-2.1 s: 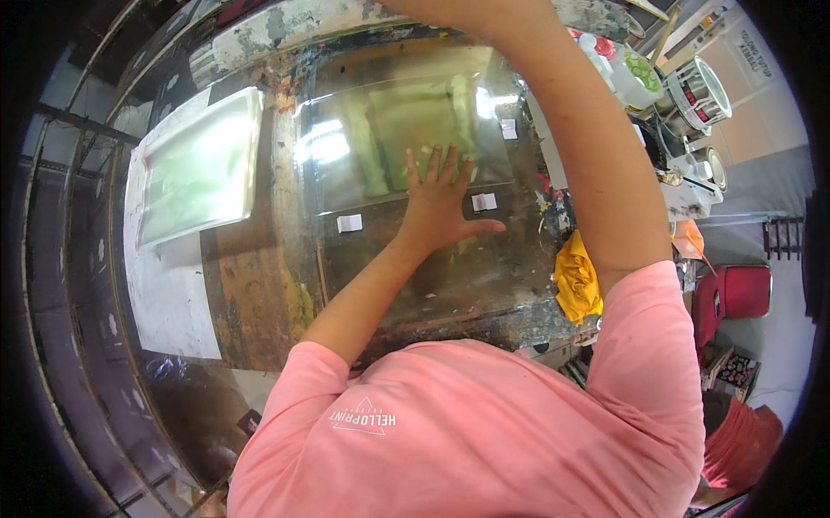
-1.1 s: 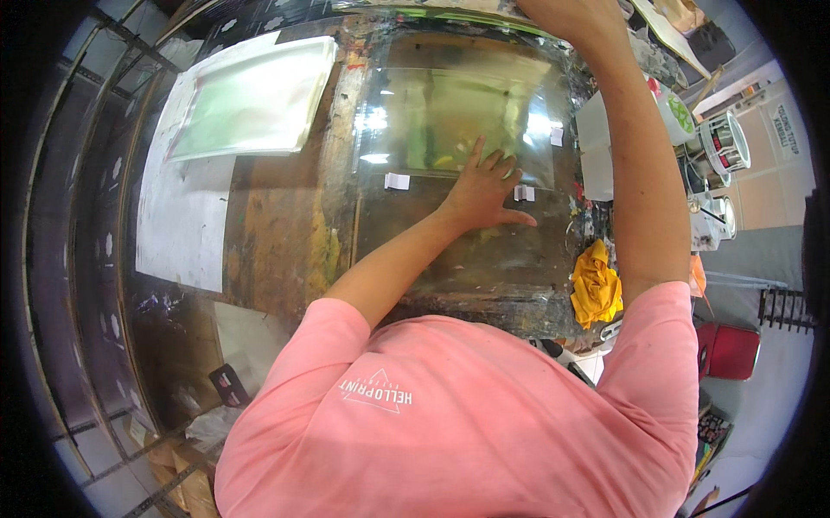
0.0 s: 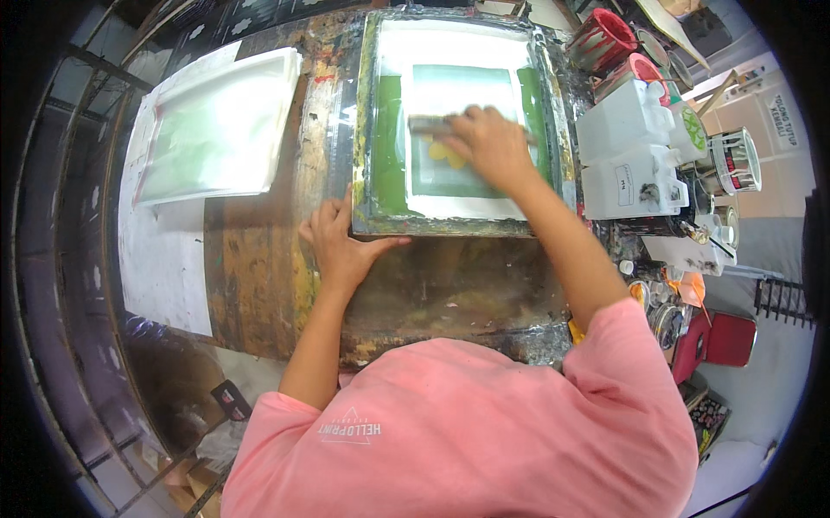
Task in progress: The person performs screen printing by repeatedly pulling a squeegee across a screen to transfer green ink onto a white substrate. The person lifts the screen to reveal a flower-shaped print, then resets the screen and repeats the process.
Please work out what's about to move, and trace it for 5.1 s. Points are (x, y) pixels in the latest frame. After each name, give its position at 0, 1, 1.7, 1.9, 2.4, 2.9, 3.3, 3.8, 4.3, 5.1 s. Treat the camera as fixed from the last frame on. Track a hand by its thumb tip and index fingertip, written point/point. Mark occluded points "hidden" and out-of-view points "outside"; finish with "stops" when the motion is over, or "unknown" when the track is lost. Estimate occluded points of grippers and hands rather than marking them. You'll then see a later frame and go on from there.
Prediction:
screen printing frame: (459, 127) (473, 120) (511, 29) (500, 25) (499, 18) (490, 15) (468, 11) outside (517, 1) (480, 79)
wooden squeegee: (459, 127) (470, 186) outside outside outside outside outside outside outside (505, 38)
clear plastic sheet: hidden hidden (473, 148) (461, 145) (332, 81) (243, 50) (243, 50) hidden hidden hidden
clear plastic sheet: hidden hidden hidden hidden hidden hidden (199, 139) (347, 134) (447, 140) (460, 185)
left hand: (404, 243)/(356, 195) (402, 211)/(344, 166) (414, 220)/(361, 180) (418, 200)/(367, 158) (250, 117)/(222, 90) (239, 160)/(210, 137) (232, 161)/(231, 151) (428, 179)/(411, 156) (521, 250)/(502, 174) (385, 133)/(347, 87)
right hand: (441, 142)/(456, 126) (456, 188)/(477, 169) outside outside outside outside outside outside outside (460, 35)/(502, 32)

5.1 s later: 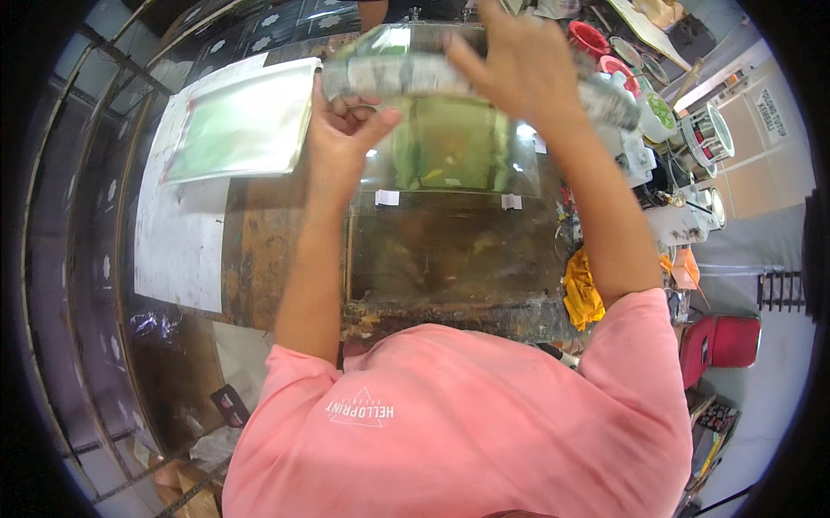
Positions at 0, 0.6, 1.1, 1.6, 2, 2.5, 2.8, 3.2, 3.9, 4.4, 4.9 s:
screen printing frame: (469, 73) (461, 125) (463, 124) (463, 122) (483, 90) (476, 7) (476, 8) (471, 10) (473, 12) (494, 19) (474, 27)
wooden squeegee: (486, 41) (458, 175) (456, 61) (464, 178) (499, 65) (494, 10) outside outside outside hidden hidden
clear plastic sheet: (444, 142) (444, 142) (444, 142) (444, 142) (444, 142) (459, 132) (426, 96) (281, 96) (264, 29) hidden hidden
clear plastic sheet: hidden hidden hidden hidden hidden hidden hidden hidden (241, 122) (437, 129) (449, 141)
left hand: (398, 110)/(368, 83) (410, 228)/(365, 178) (412, 223)/(362, 172) (409, 214)/(361, 167) (407, 128)/(326, 92) (427, 188)/(380, 147) (352, 112)/(326, 83) (240, 117)/(216, 102) (255, 131)/(257, 127) (496, 225)/(481, 157) (523, 236)/(506, 168)
right hand: (453, 39)/(485, 38) (447, 188)/(453, 169) (438, 66)/(451, 60) (451, 180)/(469, 163) (463, 62)/(488, 55) outside outside outside outside outside outside

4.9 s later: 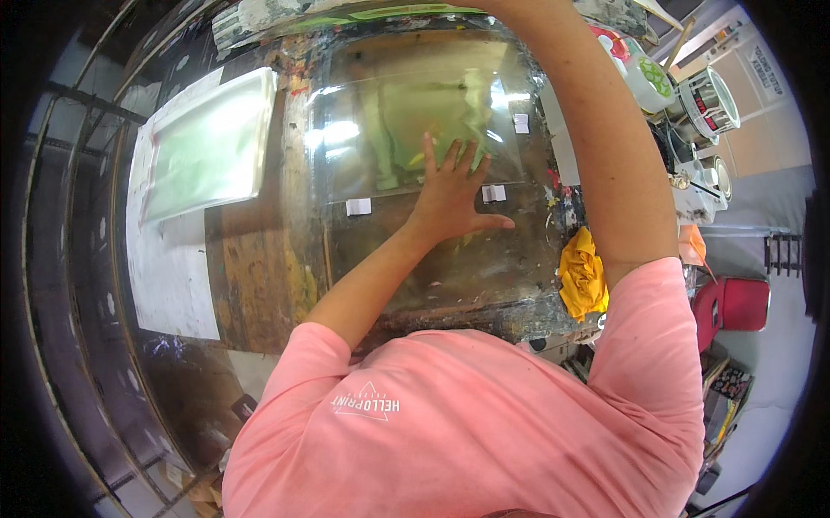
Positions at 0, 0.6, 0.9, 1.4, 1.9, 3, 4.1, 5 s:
screen printing frame: (409, 10) (412, 33) (428, 108) (432, 116) (432, 112) outside outside outside
wooden squeegee: hidden hidden (439, 153) (428, 123) (419, 61) outside outside outside
clear plastic sheet: (415, 135) (411, 136) hidden hidden hidden (421, 128) (277, 113) (200, 51)
left hand: (509, 227)/(484, 154) (380, 128)/(335, 102) (383, 209)/(339, 170) (388, 231)/(336, 193) (391, 225)/(332, 180) (397, 215)/(346, 177) (208, 147)/(191, 138) (266, 143)/(269, 147)
right hand: outside outside (422, 168)/(440, 148) (413, 139)/(423, 121) (400, 67)/(416, 54) outside outside outside

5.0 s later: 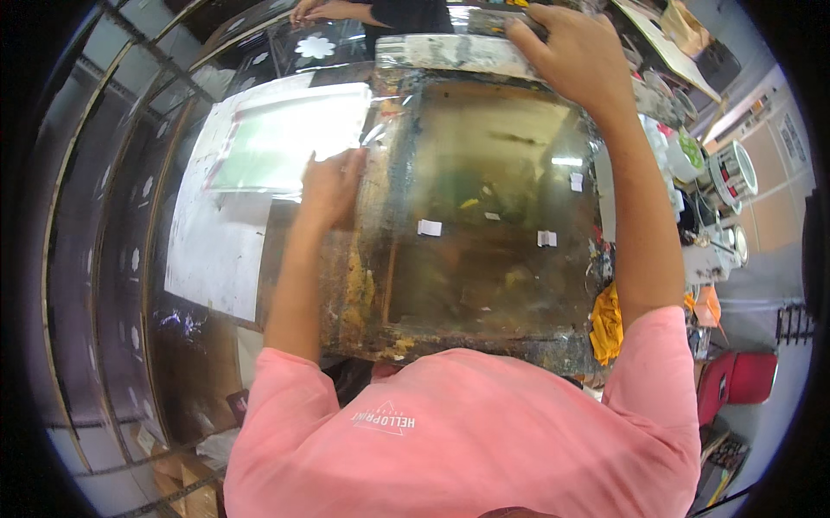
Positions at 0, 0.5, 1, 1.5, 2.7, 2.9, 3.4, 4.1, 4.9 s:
screen printing frame: (512, 57) (521, 72) (514, 75) (514, 70) (500, 165) (500, 160) (502, 156) (531, 106) (523, 67)
wooden squeegee: (534, 26) hidden hidden hidden (495, 160) (491, 113) (502, 165) (547, 74) (544, 38)
clear plastic sheet: (331, 145) (476, 160) (488, 174) (487, 173) hidden hidden hidden (498, 171) (452, 148)
left hand: (359, 150)/(355, 155) (540, 261)/(523, 195) (545, 274)/(535, 212) (544, 273)/(533, 216) (446, 261)/(409, 217) (445, 254)/(405, 205) (448, 248)/(405, 198) (450, 195)/(399, 148) (365, 153)/(347, 134)
right hand: (516, 24)/(545, 39) (510, 16)/(535, 28) (509, 13)/(538, 29) (513, 20)/(538, 31) (487, 174)/(497, 162) (481, 116)/(495, 111) (487, 174)/(503, 163) (504, 71)/(534, 67) (509, 24)/(538, 34)

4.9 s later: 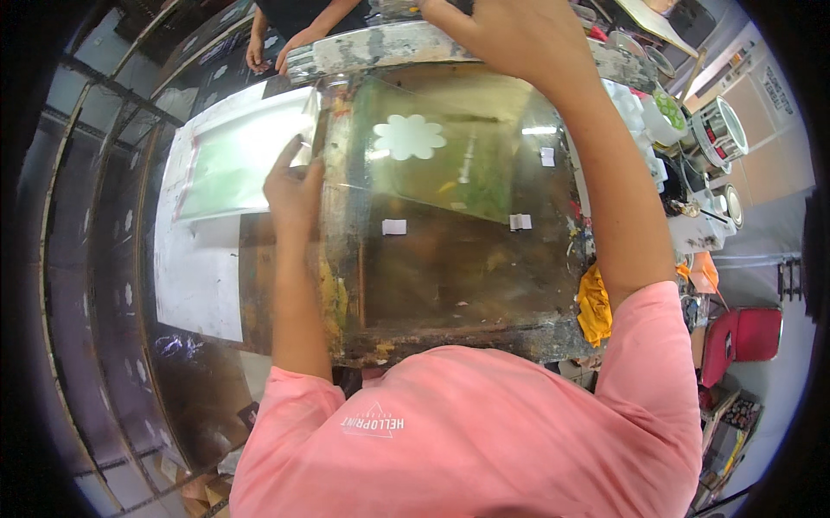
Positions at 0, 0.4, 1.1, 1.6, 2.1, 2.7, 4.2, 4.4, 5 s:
screen printing frame: (460, 45) (451, 42) (453, 50) (456, 55) (452, 53) (456, 44) (452, 54) (453, 52) (462, 138)
wooden squeegee: (480, 8) (468, 3) (469, 10) (478, 12) (475, 10) hidden hidden hidden (473, 163)
clear plastic sheet: (409, 140) (279, 140) (269, 77) (269, 77) hidden hidden hidden hidden hidden
clear plastic sheet: hidden hidden (243, 164) (244, 159) (243, 158) (319, 163) (451, 163) (450, 161) hidden
left hand: (320, 159)/(300, 141) (219, 184)/(197, 173) (273, 191)/(264, 178) (274, 188)/(265, 175) (242, 172)/(252, 169) (382, 188)/(373, 168) (538, 253)/(519, 186) (537, 252)/(523, 188) (406, 209)/(369, 176)
right hand: outside/(475, 5) (430, 2)/(477, 9) (437, 14)/outside (435, 19)/(471, 4) (434, 15)/(472, 5) (440, 6)/(483, 10) outside/(476, 8) (435, 5)/(474, 9) (455, 173)/(474, 149)

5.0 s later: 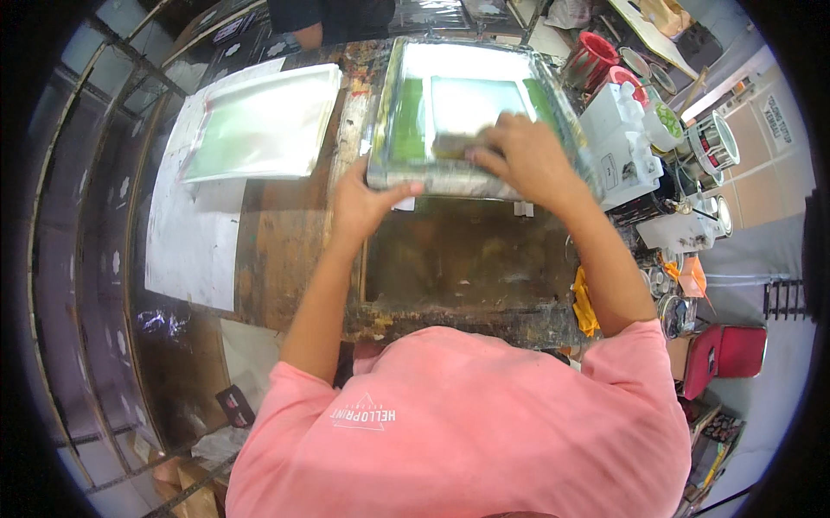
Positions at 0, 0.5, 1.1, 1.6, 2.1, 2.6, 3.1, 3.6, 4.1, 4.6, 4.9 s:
screen printing frame: (477, 123) (472, 134) (475, 133) (473, 124) (489, 67) (491, 29) (476, 33) (481, 33) (486, 38) (493, 36) (485, 37)
wooden squeegee: (485, 146) (473, 180) (470, 85) (485, 181) (511, 38) outside (500, 3) outside (512, 5) hidden hidden
clear plastic sheet: hidden hidden hidden hidden (470, 136) (476, 101) (301, 97) (228, 59) (228, 59) hidden hidden
clear plastic sheet: hidden hidden hidden hidden hidden hidden hidden (258, 133) (316, 120) (453, 140) (456, 146)
left hand: (418, 184)/(382, 153) (418, 233)/(380, 194) (421, 228)/(378, 177) (418, 211)/(374, 168) (419, 197)/(375, 158) (403, 132)/(376, 107) (250, 139)/(225, 127) (291, 167)/(280, 153) (346, 141)/(343, 138) (518, 237)/(502, 176) (525, 243)/(510, 180)
right hand: (469, 153)/(487, 134) (463, 193)/(471, 178) (460, 90)/(471, 83) (472, 185)/(490, 171) (475, 35)/(505, 35) outside/(513, 11) (477, 2)/outside (486, 1)/(517, 5) (479, 4)/outside outside/(513, 8) outside/(510, 6)

